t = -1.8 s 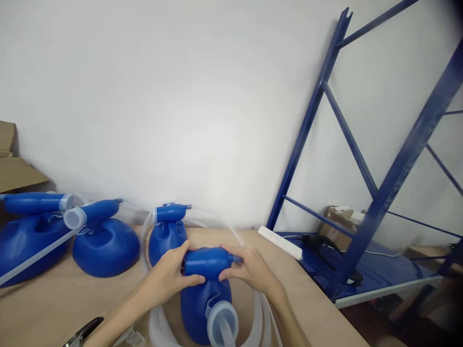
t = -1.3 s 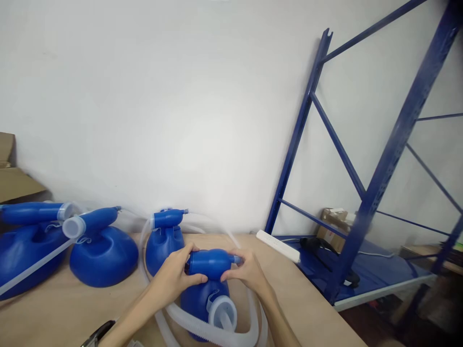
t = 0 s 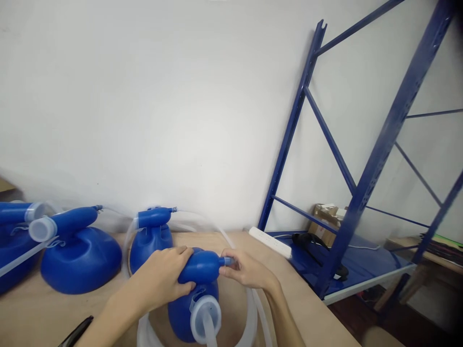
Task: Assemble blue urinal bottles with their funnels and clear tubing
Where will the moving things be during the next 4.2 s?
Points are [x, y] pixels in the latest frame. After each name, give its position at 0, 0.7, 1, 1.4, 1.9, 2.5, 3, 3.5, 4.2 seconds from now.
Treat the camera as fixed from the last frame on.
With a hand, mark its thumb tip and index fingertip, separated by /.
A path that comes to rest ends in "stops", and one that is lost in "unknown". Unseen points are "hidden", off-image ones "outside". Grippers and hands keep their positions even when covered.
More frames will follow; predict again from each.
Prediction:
blue funnel with handle: [198, 267] [201, 264] [201, 260] [200, 259] [161, 264] [64, 319] [48, 318] stops
blue urinal bottle: [188, 308] [188, 308] [188, 308] [192, 302] [188, 294] [181, 301] [196, 295] [195, 283] [192, 283]
clear tubing with cap: [250, 326] [212, 346] [213, 341] [214, 312] [214, 312] [186, 305] [209, 316] [209, 319] [211, 314]
left hand: [193, 280]/[195, 260] [203, 276]/[194, 260] [206, 274]/[197, 255] [206, 274]/[198, 252] [167, 276]/[161, 252] [81, 307]/[88, 286] [201, 283]/[189, 296] [198, 285]/[191, 302] [198, 288]/[196, 286]
right hand: [215, 270]/[223, 270] [212, 260]/[224, 268] [222, 266]/[223, 254] [206, 285]/[203, 256] [201, 290]/[198, 253] outside/[188, 293] [201, 292]/[196, 294] [198, 287]/[196, 291] [196, 282]/[198, 289]

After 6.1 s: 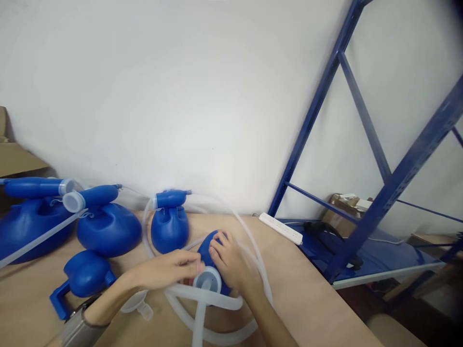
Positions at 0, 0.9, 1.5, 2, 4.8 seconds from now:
blue urinal bottle: [214, 260] [225, 266] [231, 272] [231, 276] [237, 254]
clear tubing with cap: [208, 298] [182, 311] outside stops
white plastic ring: hidden [214, 257] [206, 246] [205, 247] [82, 264]
left hand: [209, 269]/[186, 276] [159, 281]/[149, 285] [212, 266]/[202, 265] [209, 264]/[193, 263] [88, 255]/[85, 275]
right hand: [212, 246]/[209, 256] [225, 242]/[219, 240] [223, 241]/[219, 240] [217, 239]/[219, 248] outside/[161, 283]

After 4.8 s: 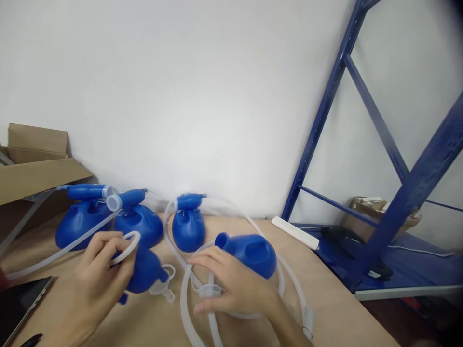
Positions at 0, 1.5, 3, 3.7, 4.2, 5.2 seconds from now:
blue funnel with handle: [143, 270] [221, 251] [148, 277] [148, 277] [148, 277] [136, 266]
blue urinal bottle: [250, 255] [250, 255] [252, 264] [240, 270] [241, 271] [236, 266]
white plastic ring: [126, 248] [206, 242] hidden hidden [164, 254] [162, 249]
white plastic ring: [168, 272] hidden [178, 266] [210, 242] stops
left hand: [134, 238]/[132, 252] [223, 249]/[226, 217] [187, 266]/[185, 260] [217, 251]/[216, 236] [219, 253]/[229, 244] [141, 279]/[138, 257]
right hand: [191, 316]/[184, 265] [222, 278]/[225, 232] [239, 253]/[238, 235] [228, 269]/[224, 242] [226, 269]/[223, 245] [162, 346]/[167, 299]

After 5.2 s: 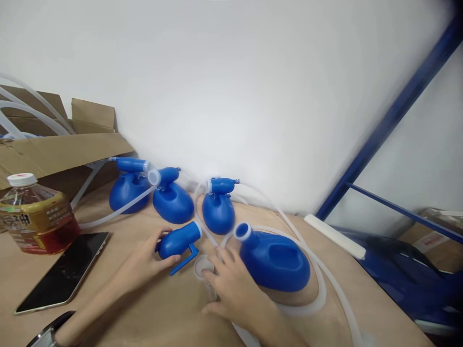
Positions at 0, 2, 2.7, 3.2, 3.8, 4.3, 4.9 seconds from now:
blue funnel with handle: [178, 242] [199, 296] [194, 294] [196, 293] [194, 286] [191, 286] [197, 293]
clear lid with tab: [204, 268] [223, 279] [223, 301] [225, 300] [223, 298] [224, 300] [225, 302]
left hand: [178, 252]/[174, 231] [179, 308]/[200, 297] [192, 314]/[199, 277] [195, 287]/[198, 271] [192, 285]/[193, 271] [197, 291]/[202, 273] [199, 307]/[205, 288]
right hand: [198, 315]/[201, 275] [217, 293]/[202, 248] [208, 257]/[200, 264] [217, 269]/[213, 247] [208, 266]/[207, 264] [204, 275]/[196, 269] [207, 277]/[207, 273]

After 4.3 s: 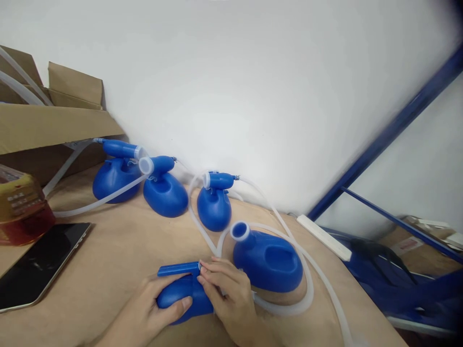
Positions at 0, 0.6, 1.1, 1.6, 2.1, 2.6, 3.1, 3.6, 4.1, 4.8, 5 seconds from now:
blue funnel with handle: [185, 296] [191, 305] [185, 273] [178, 252] [186, 246] stops
blue urinal bottle: [269, 261] [269, 261] [269, 261] [269, 261] [269, 261] [269, 261] [269, 262] [271, 264] [274, 266] [280, 274] [285, 273]
clear tubing with cap: [279, 309] [279, 309] [279, 309] [241, 324] [248, 319] [255, 271] [253, 333] [210, 302] [215, 299] [223, 293] [224, 293]
clear lid with tab: [218, 305] [220, 308] [208, 261] [197, 244] [202, 242] stops
left hand: [189, 294]/[195, 273] [190, 311]/[198, 290] [182, 261]/[183, 251] [168, 240]/[149, 217] [242, 278]/[232, 247] unknown
right hand: [199, 278]/[190, 272] [202, 282]/[202, 277] [221, 259]/[212, 248] [248, 304]/[241, 299] [243, 272]/[224, 265] [268, 294]/[242, 256] [289, 232]/[279, 240] [287, 233]/[278, 240] [286, 233]/[281, 243] [264, 235]/[268, 238] [265, 235]/[267, 238]

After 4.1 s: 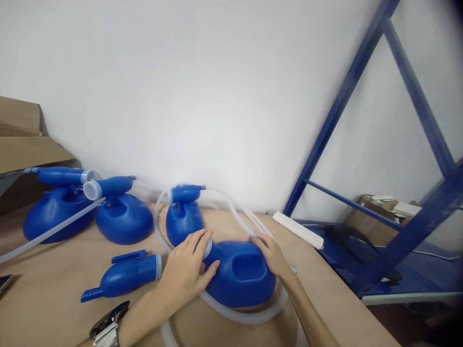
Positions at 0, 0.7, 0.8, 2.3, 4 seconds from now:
blue funnel with handle: [129, 276] [129, 276] [129, 276] [122, 279] [93, 252]
blue urinal bottle: [240, 274] [240, 282] [241, 280] [210, 291] [210, 291]
clear tubing with cap: [168, 333] [174, 322] [175, 321] [311, 182] [273, 207]
clear lid with tab: [159, 267] [159, 267] [159, 267] [155, 266] [111, 236]
left hand: [216, 253]/[213, 228] [222, 240]/[221, 244] [221, 241]/[221, 244] [130, 284]/[146, 266] [148, 256]/[151, 209]
right hand: [252, 235]/[250, 246] [229, 241]/[234, 244] [229, 242]/[233, 244] [274, 193]/[277, 185] [251, 198]/[248, 218]

